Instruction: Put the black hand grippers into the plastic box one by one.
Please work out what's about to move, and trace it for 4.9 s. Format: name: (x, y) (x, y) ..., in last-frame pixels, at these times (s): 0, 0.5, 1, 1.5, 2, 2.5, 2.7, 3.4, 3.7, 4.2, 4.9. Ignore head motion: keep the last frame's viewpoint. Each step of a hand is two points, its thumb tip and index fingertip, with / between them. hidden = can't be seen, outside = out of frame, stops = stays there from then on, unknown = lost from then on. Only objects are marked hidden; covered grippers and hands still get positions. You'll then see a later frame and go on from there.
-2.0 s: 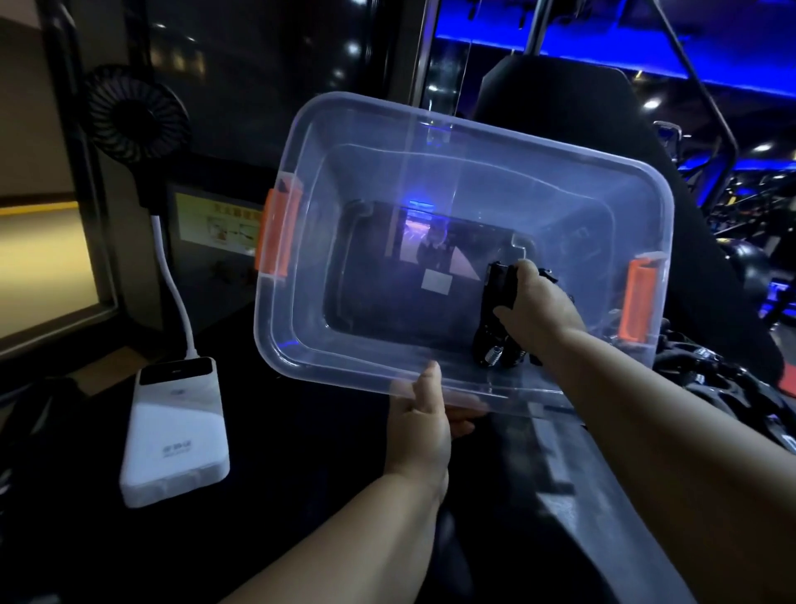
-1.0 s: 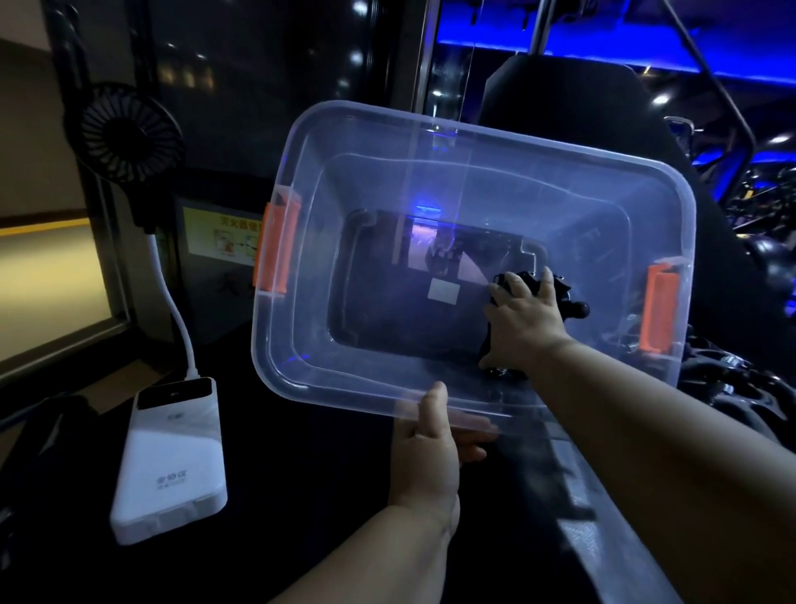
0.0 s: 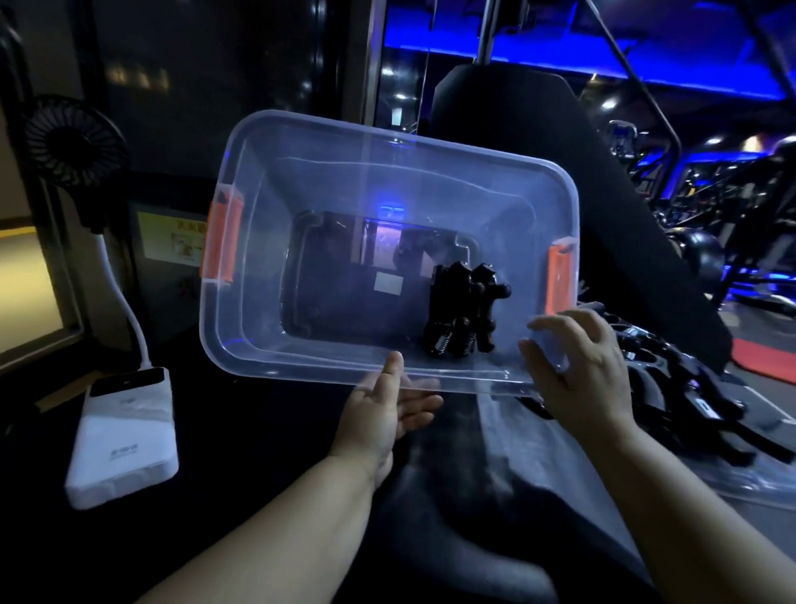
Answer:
black hand gripper: hidden (625, 385) (626, 393) (630, 389) (614, 392) (595, 403) (586, 411) (596, 405) (605, 402) (600, 407) (597, 404)
right hand: (529, 336)/(535, 324) (621, 370)/(627, 367) (614, 399)/(640, 381) (625, 419)/(620, 394) (594, 412)/(633, 396) (561, 412)/(608, 375) (576, 421)/(597, 380) (557, 392)/(615, 375) (569, 380)/(632, 370) (561, 375)/(617, 372) (551, 375)/(601, 376)

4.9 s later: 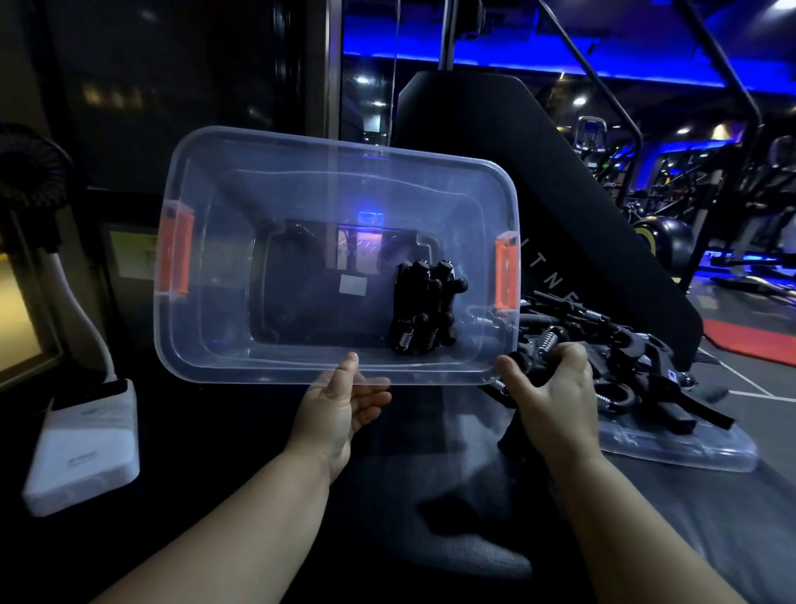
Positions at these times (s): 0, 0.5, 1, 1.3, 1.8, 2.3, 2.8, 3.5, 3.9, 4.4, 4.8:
black hand gripper: (535, 384) (550, 387) (562, 394) (546, 321) (399, 309) (390, 309) stops
left hand: (354, 353)/(363, 379) (356, 354)/(362, 378) (342, 349)/(363, 377) (340, 351)/(363, 370) (339, 349)/(368, 364) (343, 356)/(371, 366) (344, 356)/(369, 363) (342, 353)/(369, 365) (351, 353)/(376, 374) (362, 354)/(384, 380) (361, 355)/(383, 380)
right hand: (493, 360)/(542, 358) (574, 348)/(563, 322) (549, 362)/(562, 354) (544, 290)/(567, 280) (385, 291)/(395, 275) (381, 298)/(397, 272) (375, 317)/(377, 290) (367, 315)/(375, 273) (478, 302)/(490, 288) (550, 328)/(527, 349) (541, 343)/(529, 357)

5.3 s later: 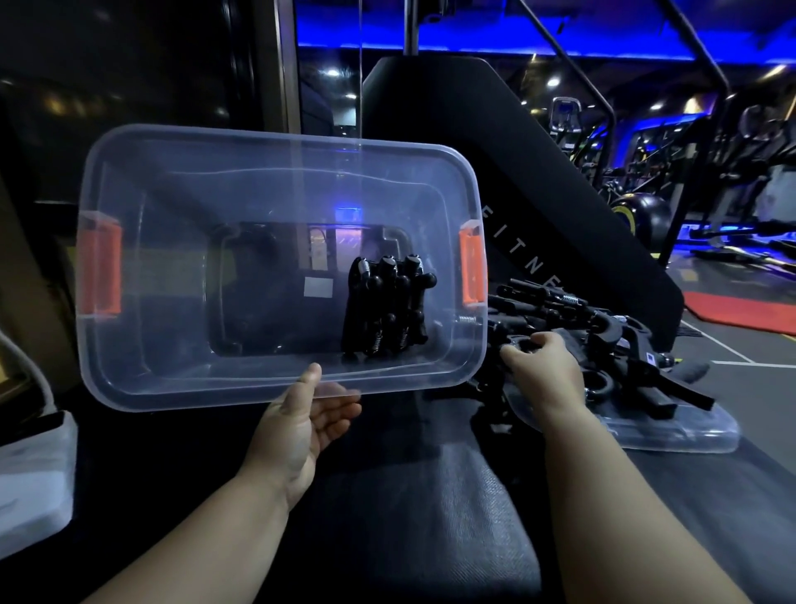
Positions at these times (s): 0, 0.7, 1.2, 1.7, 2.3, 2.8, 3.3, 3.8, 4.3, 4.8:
black hand gripper: (510, 355) (507, 364) (510, 384) (527, 416) (552, 458) (543, 473) (549, 473) (541, 488) (560, 514) (566, 517)
black hand gripper: hidden (480, 384) (476, 394) (487, 404) (497, 412) (485, 407) (490, 404) (486, 406) (487, 424) (485, 428)
right hand: (508, 346)/(531, 336) (490, 383)/(523, 361) (500, 412)/(531, 356) (495, 447)/(541, 395) (507, 465)/(557, 466) (502, 458)/(527, 466) (506, 436)/(529, 432) (487, 448)/(506, 450) (489, 464)/(524, 467) (496, 471)/(516, 481)

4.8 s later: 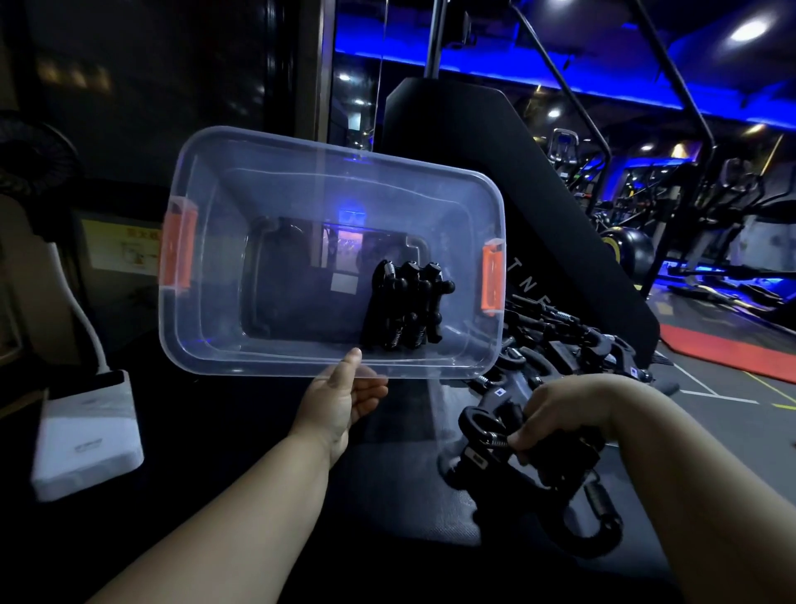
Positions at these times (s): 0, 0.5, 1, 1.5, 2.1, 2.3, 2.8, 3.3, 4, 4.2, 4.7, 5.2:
black hand gripper: (566, 486) (564, 478) (471, 419) (426, 334) (380, 306) (374, 304) (368, 305) stops
black hand gripper: (494, 417) (496, 422) (504, 451) (474, 447) (474, 447) (474, 447) (474, 447) (474, 447) (474, 447) (474, 447) (474, 447) (480, 433)
left hand: (358, 349)/(373, 372) (357, 350)/(372, 374) (358, 349)/(373, 371) (359, 348)/(372, 369) (341, 340)/(374, 362) (342, 342)/(374, 363) (348, 348)/(376, 362) stops
right hand: (509, 447)/(525, 456) (507, 446)/(526, 457) (461, 381)/(458, 399) (436, 315)/(427, 312) (365, 301)/(380, 295) (366, 300)/(376, 294) (371, 289)/(381, 269) (350, 325)/(358, 272) (334, 297)/(351, 266) (369, 287)/(384, 273) (481, 382)/(498, 390) (454, 425)/(482, 431)

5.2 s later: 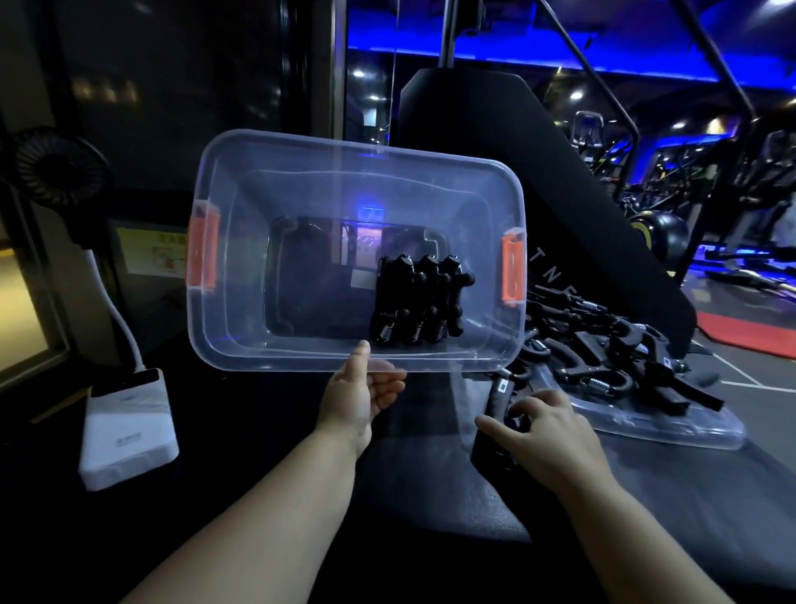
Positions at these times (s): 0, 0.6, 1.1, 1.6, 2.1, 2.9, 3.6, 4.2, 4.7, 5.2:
black hand gripper: (504, 426) (504, 426) (499, 413) (479, 383) (465, 336) (377, 298) stops
left hand: (366, 342)/(393, 368) (366, 343)/(393, 368) (365, 343)/(392, 368) (366, 341)/(388, 366) (366, 343)/(378, 365) (342, 340)/(390, 359) (338, 335)/(380, 349) (343, 332)/(378, 351) (352, 339)/(363, 358) (349, 339)/(360, 357)
right hand: (476, 418)/(506, 424) (471, 469)/(500, 424) (482, 370)/(513, 411) (475, 372)/(496, 344) (468, 344)/(476, 263) (369, 296)/(376, 240) (362, 301)/(361, 261) (358, 292)/(366, 255) (520, 295)/(528, 288) (533, 365)/(527, 360)

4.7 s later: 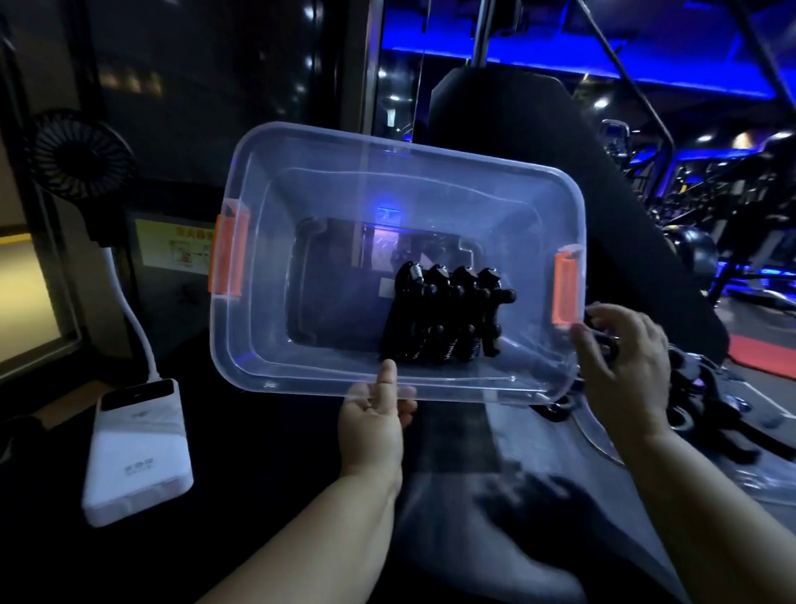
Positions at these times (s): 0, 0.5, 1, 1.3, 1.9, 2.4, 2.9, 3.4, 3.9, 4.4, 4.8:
black hand gripper: (566, 401) (566, 401) (567, 415) (568, 430) (557, 427) (566, 427) (567, 430) (570, 434) (575, 445) (600, 484) (595, 489)
right hand: (581, 323)/(587, 314) (582, 397)/(573, 390) (546, 418)/(560, 421) (553, 425)/(589, 459) (547, 412)/(566, 378) (553, 417)/(583, 422) (549, 438)/(594, 443) (554, 436)/(592, 375) (559, 456)/(608, 420) (571, 474)/(603, 451) (581, 476)/(598, 463)

